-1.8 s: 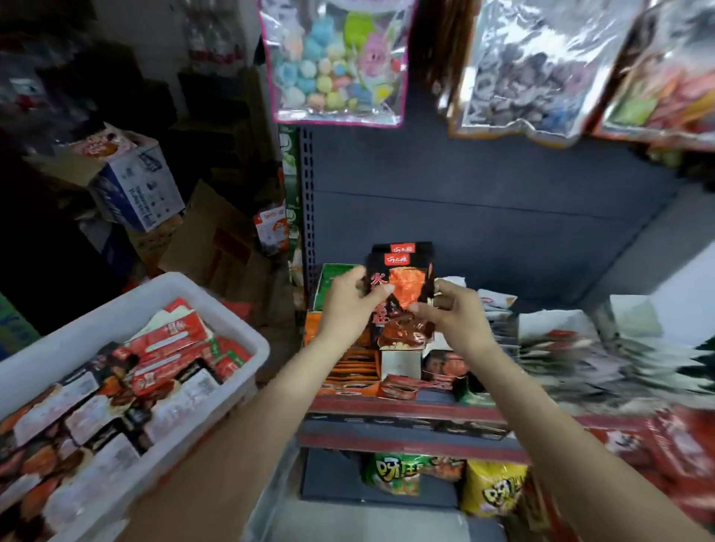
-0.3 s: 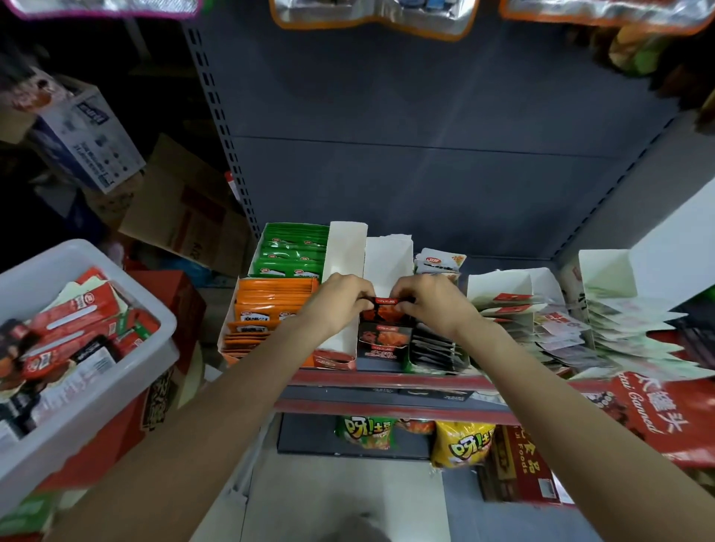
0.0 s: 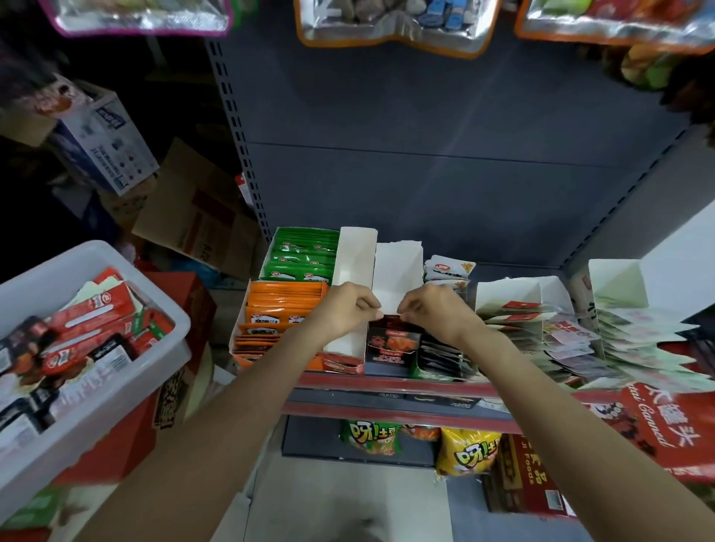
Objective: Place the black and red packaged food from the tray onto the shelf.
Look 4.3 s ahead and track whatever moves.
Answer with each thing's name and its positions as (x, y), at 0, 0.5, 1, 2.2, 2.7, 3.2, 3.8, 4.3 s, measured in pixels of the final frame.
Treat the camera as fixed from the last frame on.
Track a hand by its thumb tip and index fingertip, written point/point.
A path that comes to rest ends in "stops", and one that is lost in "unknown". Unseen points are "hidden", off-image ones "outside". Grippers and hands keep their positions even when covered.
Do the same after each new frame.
black and red snack packets: (89, 374) (89, 374) (93, 385) (57, 359) (166, 363) (317, 326) (380, 267) (398, 287)
left hand: (379, 313)/(379, 306) (170, 304)/(183, 300) (97, 365)/(112, 327) (62, 326)/(44, 327) (191, 321)/(181, 312) (303, 309)/(304, 308) (352, 267)/(361, 254) (383, 281)/(380, 276)
right hand: (405, 314)/(400, 312) (216, 300)/(207, 292) (103, 361)/(120, 333) (130, 337)/(123, 339) (190, 355)/(208, 346) (335, 364)/(340, 302) (410, 273)/(400, 276) (415, 296)/(415, 296)

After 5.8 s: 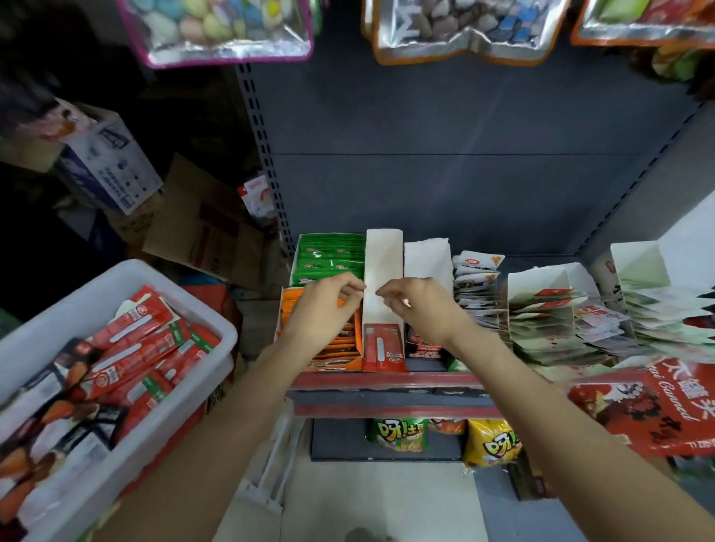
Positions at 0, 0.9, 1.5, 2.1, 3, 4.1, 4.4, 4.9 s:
red snack packets with green trim: (132, 338) (134, 342) (147, 294) (282, 267) (356, 255) (344, 286) (376, 285) (399, 284)
left hand: (358, 291)/(365, 286) (105, 348)/(104, 327) (105, 287)/(106, 291) (271, 276)/(253, 258) (293, 249)/(284, 239) (344, 295)/(337, 279) (382, 302)/(373, 285) (388, 353)/(362, 314)
right hand: (388, 295)/(376, 290) (156, 351)/(167, 328) (175, 281)/(193, 262) (287, 269)/(309, 246) (350, 236)/(349, 240) (381, 236)/(382, 248) (389, 247)/(395, 254) (417, 241)/(427, 254)

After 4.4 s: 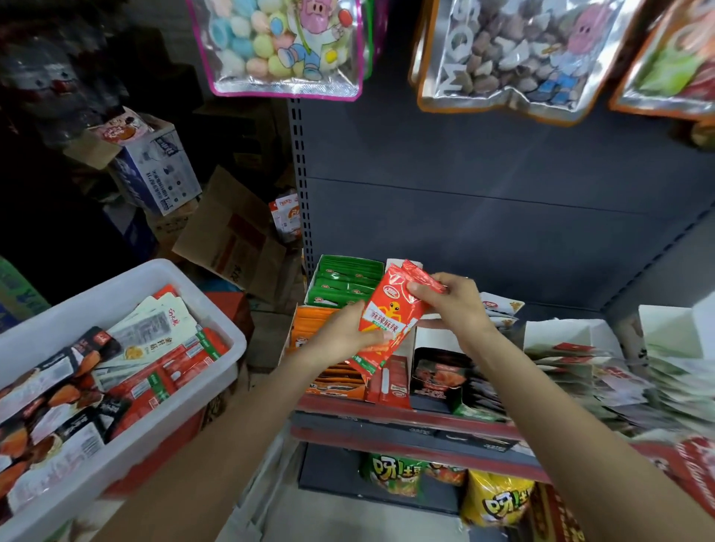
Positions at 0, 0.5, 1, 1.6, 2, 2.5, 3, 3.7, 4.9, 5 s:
red snack packets with green trim: (391, 315) (414, 317) (406, 334) (389, 375) stops
red snack packets with green trim: (173, 369) (173, 369) (173, 369) (173, 369) (173, 369) (173, 369) (173, 369) (173, 374) (199, 299) (206, 297)
left hand: (395, 333)/(388, 315) (394, 386)/(373, 342) (385, 391)/(387, 352) (383, 362)/(381, 343) (381, 366)/(381, 332) (370, 362)/(377, 349) (312, 329)/(321, 320) (158, 396)/(160, 364) (184, 364)/(174, 355) (185, 359)/(166, 358)
right hand: (409, 279)/(414, 287) (438, 277)/(446, 290) (423, 298)/(428, 307) (388, 352)/(390, 354) (389, 359)/(387, 356) (385, 364)/(383, 359) (345, 326)/(338, 321) (193, 372)/(191, 332) (211, 317)/(226, 303) (211, 314)/(222, 307)

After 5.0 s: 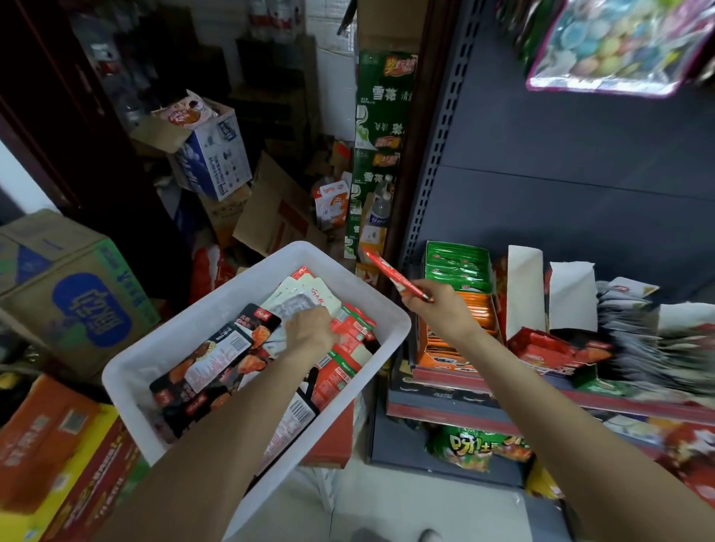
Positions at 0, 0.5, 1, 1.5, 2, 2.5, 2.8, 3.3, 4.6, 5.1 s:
red snack packets with green trim: (397, 276) (448, 259) (532, 249) (570, 263) (549, 304) (547, 320) (540, 333) (536, 341) stops
black and red snack packets: (218, 355) (218, 355) (218, 355) (218, 355) (218, 355) (218, 355) (218, 355) (218, 355) (249, 335) (264, 324)
left hand: (346, 335)/(329, 334) (400, 266)/(403, 261) (492, 250)/(474, 235) (576, 262)/(564, 243) (556, 305)/(543, 281) (548, 310)/(547, 302) (549, 315)/(542, 308) (547, 317)/(543, 309) (272, 341)/(253, 310) (274, 344)/(257, 300)
right hand: (402, 292)/(401, 286) (451, 271)/(438, 265) (536, 264)/(527, 261) (573, 289)/(575, 267) (567, 300)/(565, 285) (563, 320)/(559, 312) (561, 325)/(546, 320) (557, 331)/(545, 320) (316, 328)/(324, 304) (276, 310)/(270, 331)

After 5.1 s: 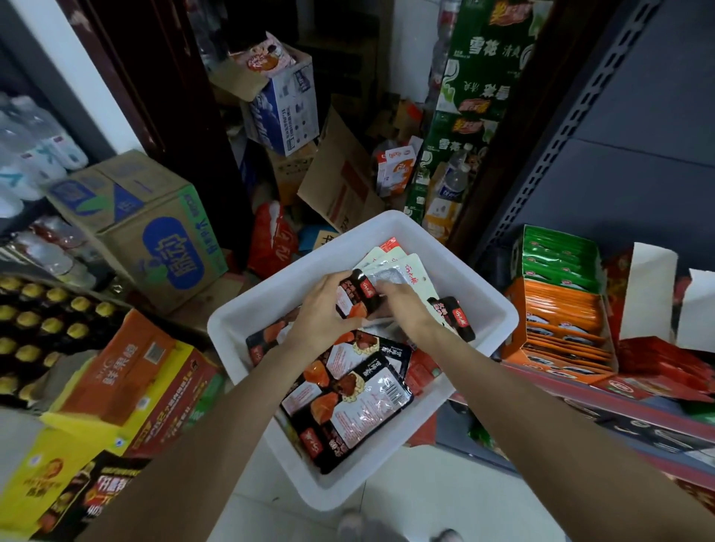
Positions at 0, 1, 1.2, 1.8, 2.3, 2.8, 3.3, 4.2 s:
black and red snack packets: (355, 295) (450, 266) (534, 275) outside outside outside outside outside
left hand: (368, 317)/(352, 269) (412, 274)/(365, 240) (494, 273)/(492, 271) outside outside outside outside outside
right hand: (372, 283)/(364, 304) (477, 279)/(482, 273) (558, 290)/(568, 277) outside outside outside outside outside

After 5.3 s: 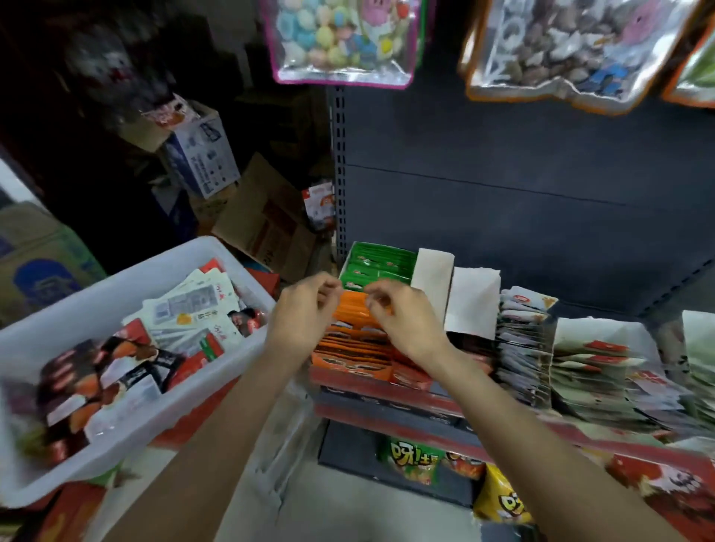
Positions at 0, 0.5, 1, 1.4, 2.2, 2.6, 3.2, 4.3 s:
black and red snack packets: (121, 408) (121, 408) (117, 409) (130, 365) (173, 305) (271, 281) (478, 295) (482, 306)
left hand: (338, 285)/(340, 283) (155, 339)/(160, 311) (130, 352)/(137, 344) (132, 362)/(140, 310) (181, 302)/(191, 282) (300, 286)/(306, 266) (480, 299)/(478, 282) (464, 309)/(461, 299)
right hand: (367, 298)/(360, 288) (178, 346)/(207, 315) (145, 371)/(155, 358) (168, 318)/(173, 319) (192, 302)/(196, 300) (263, 321)/(277, 290) (487, 324)/(473, 286) (497, 300)/(499, 285)

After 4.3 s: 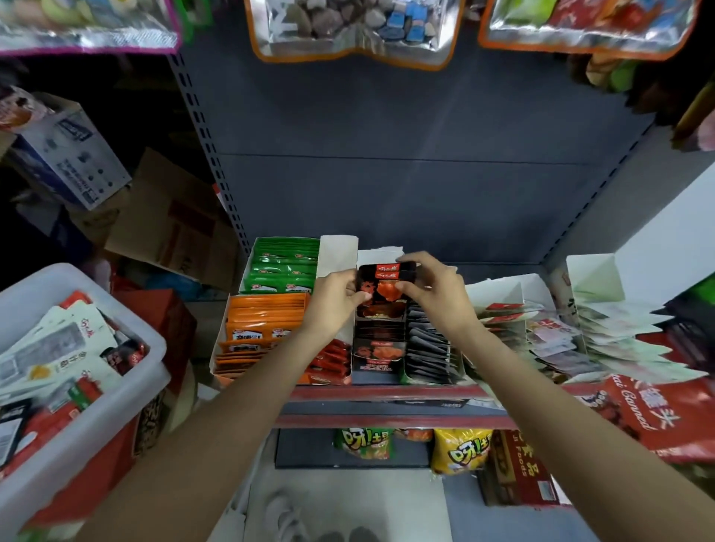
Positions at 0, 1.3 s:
black and red snack packets: (383, 291) (380, 315)
left hand: (369, 295)/(366, 285) (358, 309)/(369, 302)
right hand: (396, 281)/(397, 265) (398, 301)/(384, 300)

